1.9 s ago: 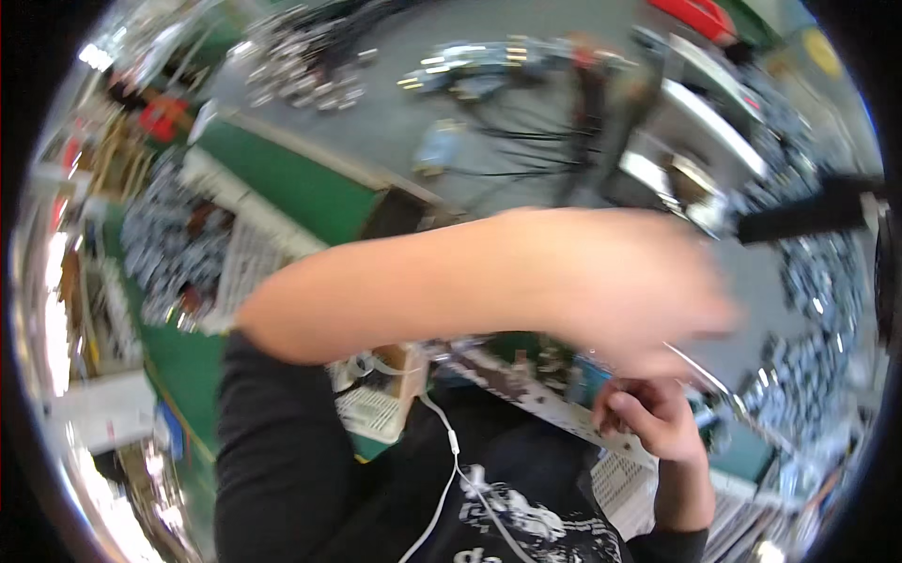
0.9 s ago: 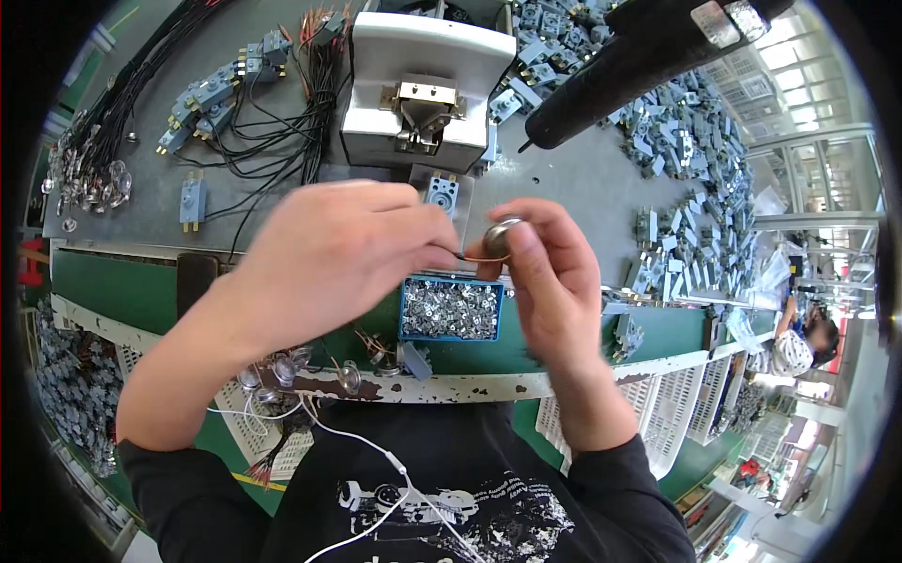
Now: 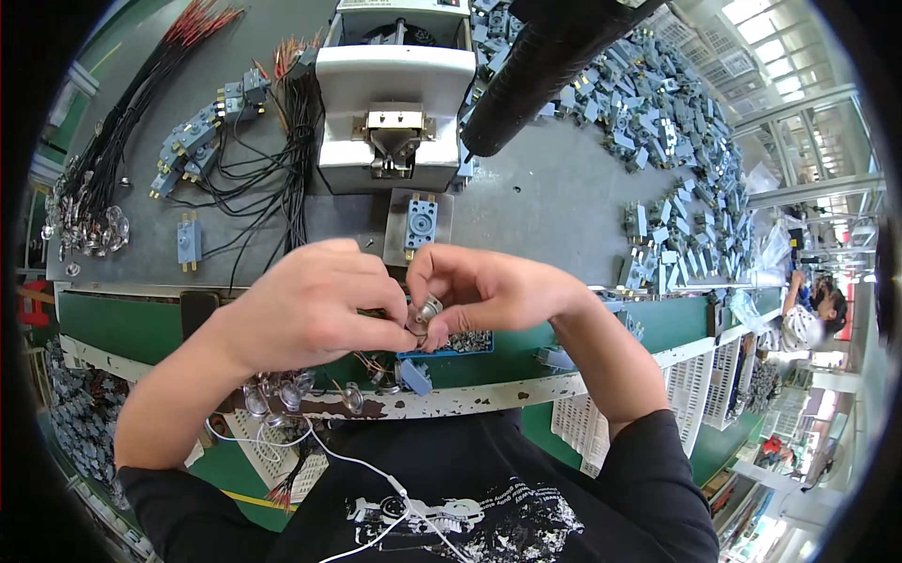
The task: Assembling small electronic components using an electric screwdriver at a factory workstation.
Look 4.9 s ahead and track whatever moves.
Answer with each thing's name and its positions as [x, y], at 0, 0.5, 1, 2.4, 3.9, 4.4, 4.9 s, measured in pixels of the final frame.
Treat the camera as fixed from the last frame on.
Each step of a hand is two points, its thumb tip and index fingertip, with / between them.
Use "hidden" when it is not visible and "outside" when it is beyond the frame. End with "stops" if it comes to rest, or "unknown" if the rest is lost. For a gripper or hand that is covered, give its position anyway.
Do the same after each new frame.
black electric screwdriver: [557, 49] [557, 49] [650, 79] [559, 36] [508, 77] [589, 72] [439, 1]
metal sensor disc with black lead: [424, 312] [417, 230] stops
left hand: [386, 343]/[400, 342] [398, 247]/[402, 227] [407, 251]/[393, 234] [415, 255]/[405, 232] [414, 251]/[406, 228] [414, 345]/[419, 342] [425, 356]/[432, 344]
right hand: [428, 330]/[406, 301] [670, 128]/[695, 93] outside [394, 14]/outside [379, 103]/[403, 62] [360, 31]/outside outside

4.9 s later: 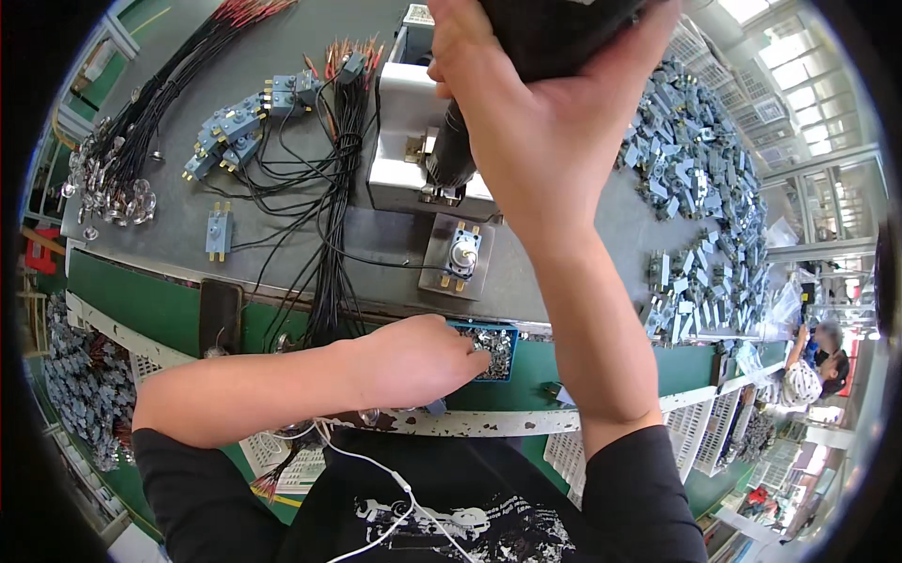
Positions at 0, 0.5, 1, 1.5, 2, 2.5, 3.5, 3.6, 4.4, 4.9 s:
black electric screwdriver: [521, 42] [667, 153] [690, 200] [694, 213] [693, 273] [670, 255] [669, 232] [689, 248] [661, 119] [661, 119]
blue thermostat housing: [462, 256] [462, 256] [462, 256] [462, 256] [462, 256] [462, 256] [465, 273] [464, 284] hidden hidden
blue thermostat housing: hidden hidden hidden hidden hidden hidden hidden hidden [564, 272] [462, 256]
metal sensor disc with black lead: [464, 255] [464, 255] [464, 255] [464, 255] [464, 255] [464, 255] [461, 277] [460, 287] hidden hidden
left hand: [444, 378]/[452, 368] [437, 369]/[437, 367] [448, 376]/[454, 370] [443, 286]/[443, 276] [446, 279]/[441, 263] [450, 280]/[452, 251] [446, 287]/[462, 251] [444, 295]/[466, 259] [302, 249]/[301, 229] [267, 290]/[280, 239]
right hand: [428, 18]/outside [555, 80]/[674, 57] [671, 163]/[706, 126] [720, 175]/[698, 133] [707, 238]/[663, 159] [591, 209]/[614, 133] [640, 200]/[610, 124] [689, 203]/[650, 125] [551, 278]/[578, 218] [455, 286]/[449, 247]

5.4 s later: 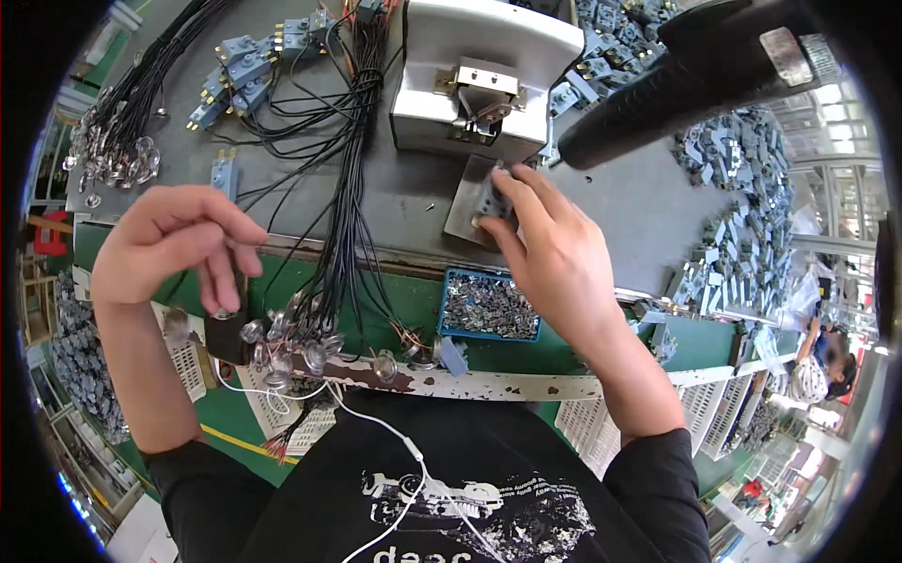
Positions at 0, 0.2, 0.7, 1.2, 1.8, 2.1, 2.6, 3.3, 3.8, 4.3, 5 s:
black electric screwdriver: [705, 73] [705, 73] [705, 73] [705, 73] [705, 73] [705, 73] [705, 73] [705, 73] [705, 73] [700, 84] outside
metal sensor disc with black lead: [224, 310] [184, 374] [371, 387] [589, 282] [561, 243] [562, 226] [524, 288] [468, 298] [479, 181] [472, 202] [478, 198]
left hand: [220, 244]/[255, 237] [266, 268]/[327, 242] [434, 269]/[475, 247] [432, 218]/[477, 199] [451, 251]/[483, 224] [466, 262]/[471, 244] [445, 282]/[459, 272] [423, 313]/[449, 316] [464, 211]/[467, 179] [454, 212]/[456, 195] [454, 212]/[461, 197]
right hand: [496, 235]/[496, 184] [494, 235]/[485, 188] [491, 230]/[481, 181] [565, 273]/[561, 199] [538, 258]/[558, 217] [588, 220]/[554, 193] [513, 315]/[506, 260] [469, 309]/[450, 277] [715, 189]/[747, 96] outside unknown

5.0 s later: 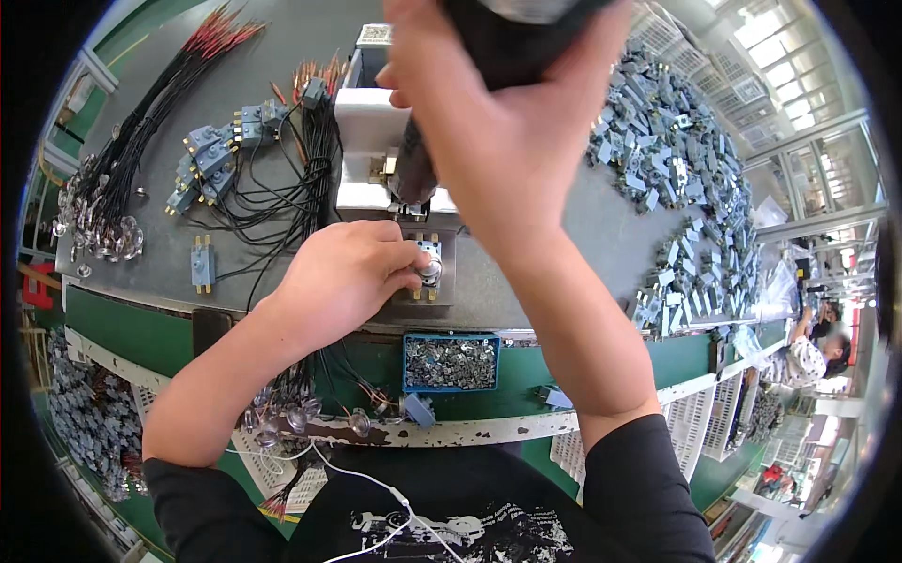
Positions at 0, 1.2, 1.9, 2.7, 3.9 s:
black electric screwdriver: [486, 56] [538, 116] [509, 131] [556, 117] [507, 133]
right hand: [414, 12]/outside [398, 116]/outside [382, 165]/[465, 40] [426, 175]/[483, 58] [390, 145]/[426, 93]

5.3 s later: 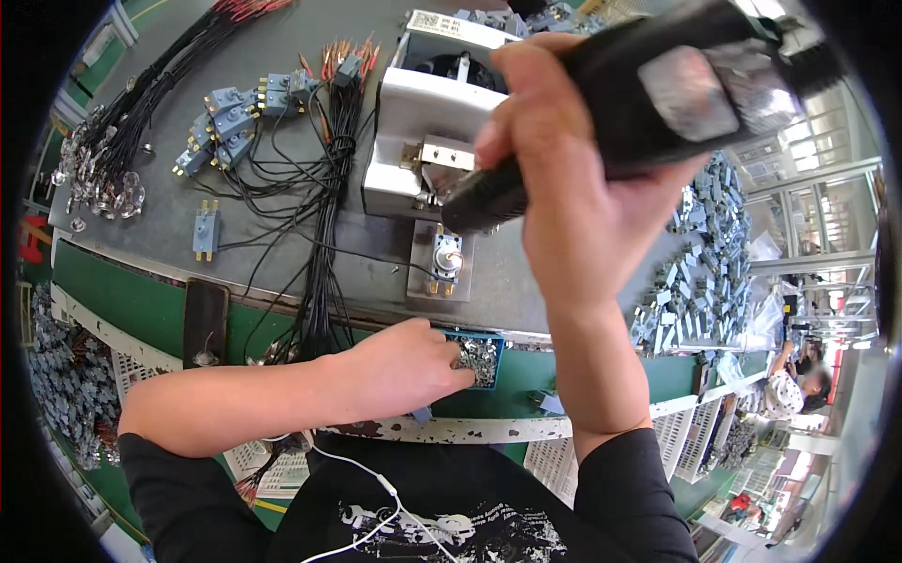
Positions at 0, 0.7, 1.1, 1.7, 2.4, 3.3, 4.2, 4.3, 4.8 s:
black electric screwdriver: [627, 113] [671, 226] [664, 213] [642, 197] [614, 206] [646, 120] stops
blue thermostat housing: [445, 260] [445, 260] [445, 260] [445, 260] [445, 260] [181, 43] hidden hidden hidden
blue thermostat housing: hidden hidden hidden hidden hidden [657, 211] [444, 271] [442, 268] [445, 260]
left hand: [430, 387]/[445, 377] [432, 280]/[435, 275] [436, 280]/[438, 257] [435, 283]/[441, 250] [440, 282]/[446, 241] [175, 80]/[161, 53] [313, 335]/[310, 314] [304, 337]/[309, 308] [282, 327]/[292, 311]
right hand: [529, 71]/[552, 37] [643, 192]/[621, 145] [612, 194]/[609, 124] [572, 150]/[698, 87] [492, 193]/[618, 51] [651, 213]/[661, 195] [442, 309]/[443, 245] [443, 303]/[446, 239] [447, 287]/[452, 237]

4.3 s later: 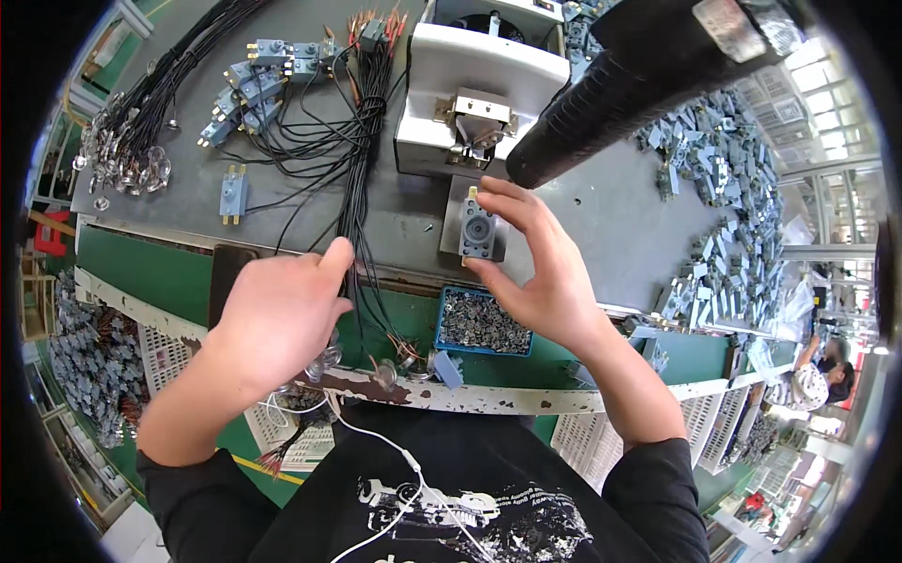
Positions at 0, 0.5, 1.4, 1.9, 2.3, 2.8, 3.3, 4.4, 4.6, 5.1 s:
black electric screwdriver: [662, 63] [662, 63] [662, 63] [662, 63] [662, 63] [662, 63] [662, 63] [730, 116] [673, 64] outside
metal sensor disc with black lead: hidden hidden [297, 367] [519, 285] [579, 269] [519, 281] [508, 293] [485, 223] [480, 222] [488, 223]
left hand: [333, 301]/[339, 270] [310, 289]/[321, 272] [331, 293]/[317, 281] [452, 280]/[473, 259] [440, 245]/[470, 227] [447, 284]/[461, 272] [442, 291]/[473, 299] [462, 233]/[467, 218] [462, 235]/[463, 219] [471, 236]/[473, 223]
right hand: [479, 264]/[482, 196] [482, 249]/[488, 197] [344, 391]/[325, 364] [520, 294]/[495, 267] [550, 282]/[567, 232] [512, 296]/[487, 277] [504, 313]/[482, 280] [677, 32]/[737, 16] outside outside

